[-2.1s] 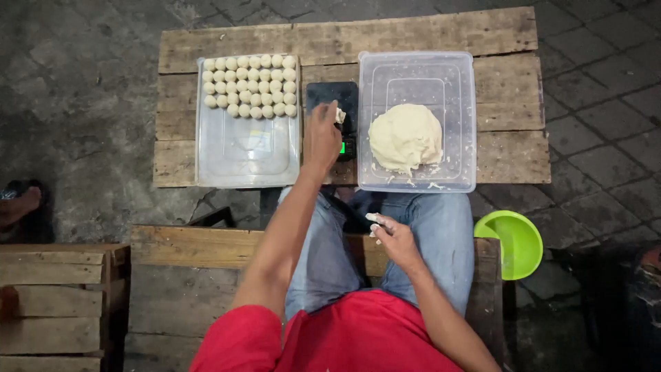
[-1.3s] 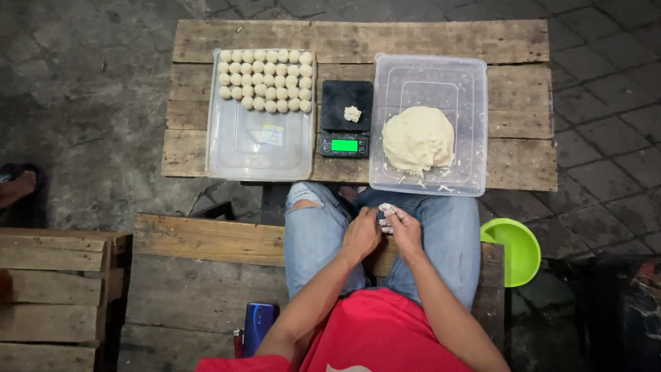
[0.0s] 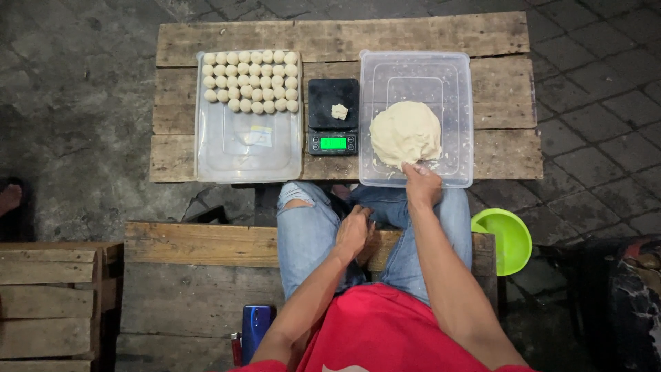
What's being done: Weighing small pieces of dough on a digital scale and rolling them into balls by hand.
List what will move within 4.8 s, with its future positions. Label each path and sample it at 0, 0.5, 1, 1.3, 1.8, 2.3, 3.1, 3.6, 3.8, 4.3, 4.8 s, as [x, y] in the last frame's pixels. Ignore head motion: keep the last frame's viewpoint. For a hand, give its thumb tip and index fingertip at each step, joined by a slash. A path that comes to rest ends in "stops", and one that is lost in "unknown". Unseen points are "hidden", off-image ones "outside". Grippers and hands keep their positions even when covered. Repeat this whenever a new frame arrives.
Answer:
left hand: [372, 223]/[373, 214] [375, 209]/[375, 198] [383, 193]/[381, 187] [344, 151]/[338, 149] [341, 121]/[338, 110] [370, 224]/[368, 208] [371, 223]/[371, 211] [372, 224]/[371, 214] [371, 224]/[370, 216] [371, 222]/[369, 216] [384, 195]/[380, 186]
right hand: [402, 166]/[413, 167] [405, 183]/[407, 183] [413, 188]/[387, 193] [395, 205]/[386, 200] [401, 216]/[390, 214] [397, 202]/[385, 205] [393, 205]/[389, 203] [403, 176]/[408, 176] [398, 165]/[409, 167] [403, 173]/[405, 172] [406, 192]/[382, 192]

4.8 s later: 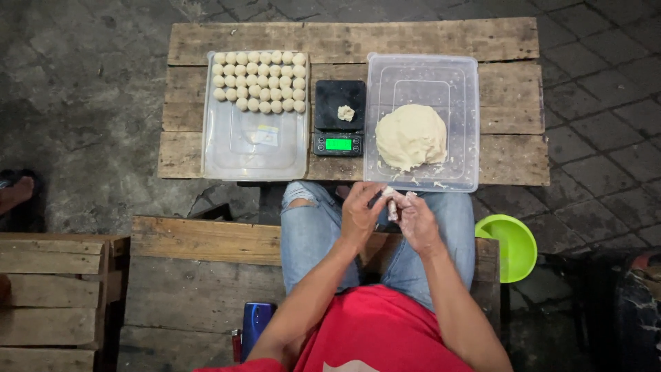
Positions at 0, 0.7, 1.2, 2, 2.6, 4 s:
left hand: [388, 194]/[384, 186] [347, 114]/[341, 110] [349, 141]/[347, 133] [387, 229]/[383, 222] [388, 236]/[382, 236] [367, 217]/[371, 213]
right hand: [410, 193]/[386, 192] [451, 203]/[441, 195] [447, 199]/[440, 193] [401, 219]/[400, 215] [391, 225]/[388, 221] [342, 120]/[347, 110]

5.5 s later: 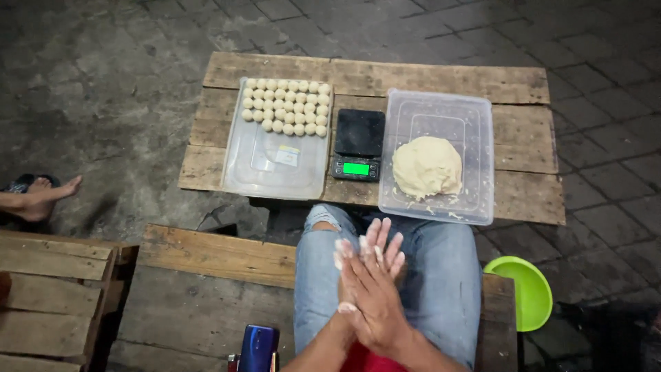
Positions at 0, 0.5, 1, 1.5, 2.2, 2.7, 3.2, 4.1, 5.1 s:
small piece of dough: hidden hidden hidden hidden hidden [360, 249] [282, 184] [257, 125] [257, 125]
left hand: [344, 246]/[375, 222] [360, 277]/[386, 268] [320, 247]/[354, 222] [325, 253]/[366, 222] [361, 255]/[375, 255] [349, 228]/[367, 230] [293, 182]/[286, 177] [248, 128]/[250, 131] [404, 223]/[409, 212]
right hand: [341, 305]/[340, 258] [359, 274]/[359, 231] [326, 337]/[317, 276] [340, 292]/[330, 244] [353, 252]/[350, 215] [414, 231]/[422, 195] [462, 229]/[485, 218] [461, 226]/[478, 217] [405, 195]/[430, 157]

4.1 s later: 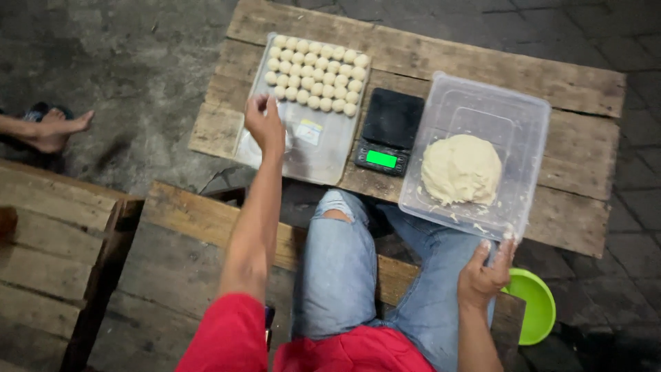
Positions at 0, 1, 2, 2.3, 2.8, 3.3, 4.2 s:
large lump of dough: [461, 169] [465, 168] [468, 165] [470, 162] [475, 161] [471, 163] [470, 164]
left hand: [269, 97]/[270, 101] [423, 229]/[431, 218] [462, 173]/[442, 146] [462, 150]/[453, 138] [477, 153]/[463, 127] [483, 155]/[448, 128] [469, 157]/[434, 151]
right hand: [487, 245]/[509, 239] [431, 201]/[471, 166] [502, 167]/[516, 151] [492, 165]/[509, 149] stops

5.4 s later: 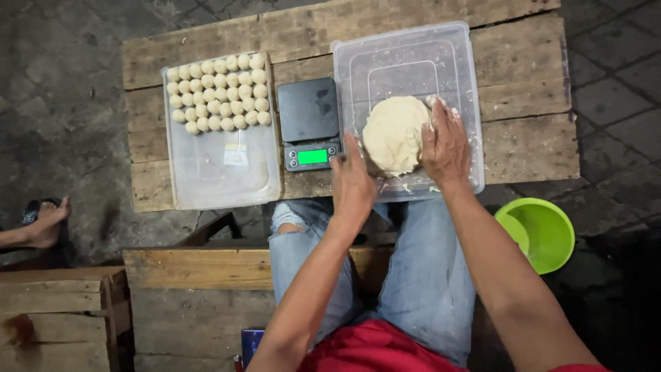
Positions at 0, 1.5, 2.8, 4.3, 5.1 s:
left hand: [362, 178]/[348, 138] [399, 177]/[360, 134] [444, 132]/[441, 119] [427, 153]/[423, 141] [439, 159]/[434, 151]
right hand: [424, 126]/[435, 103] [433, 125]/[441, 104] [451, 106]/[445, 92] stops

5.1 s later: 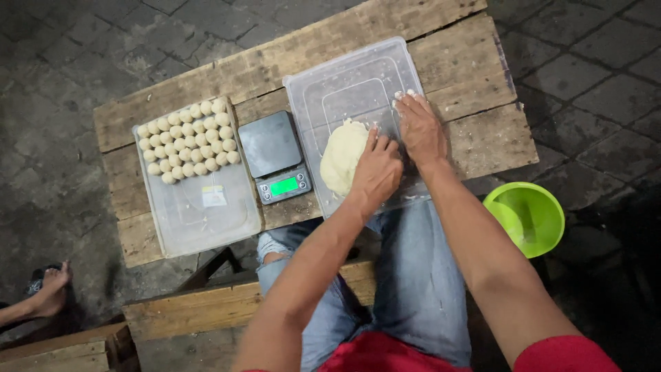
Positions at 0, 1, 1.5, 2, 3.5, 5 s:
large lump of dough: [351, 157] [349, 158] [345, 157] [346, 159] [358, 178] [351, 184]
left hand: [401, 166]/[396, 159] [402, 178]/[400, 172] [398, 154]/[398, 147] [375, 171]/[369, 149] [396, 159]/[337, 125] [392, 203]/[376, 186]

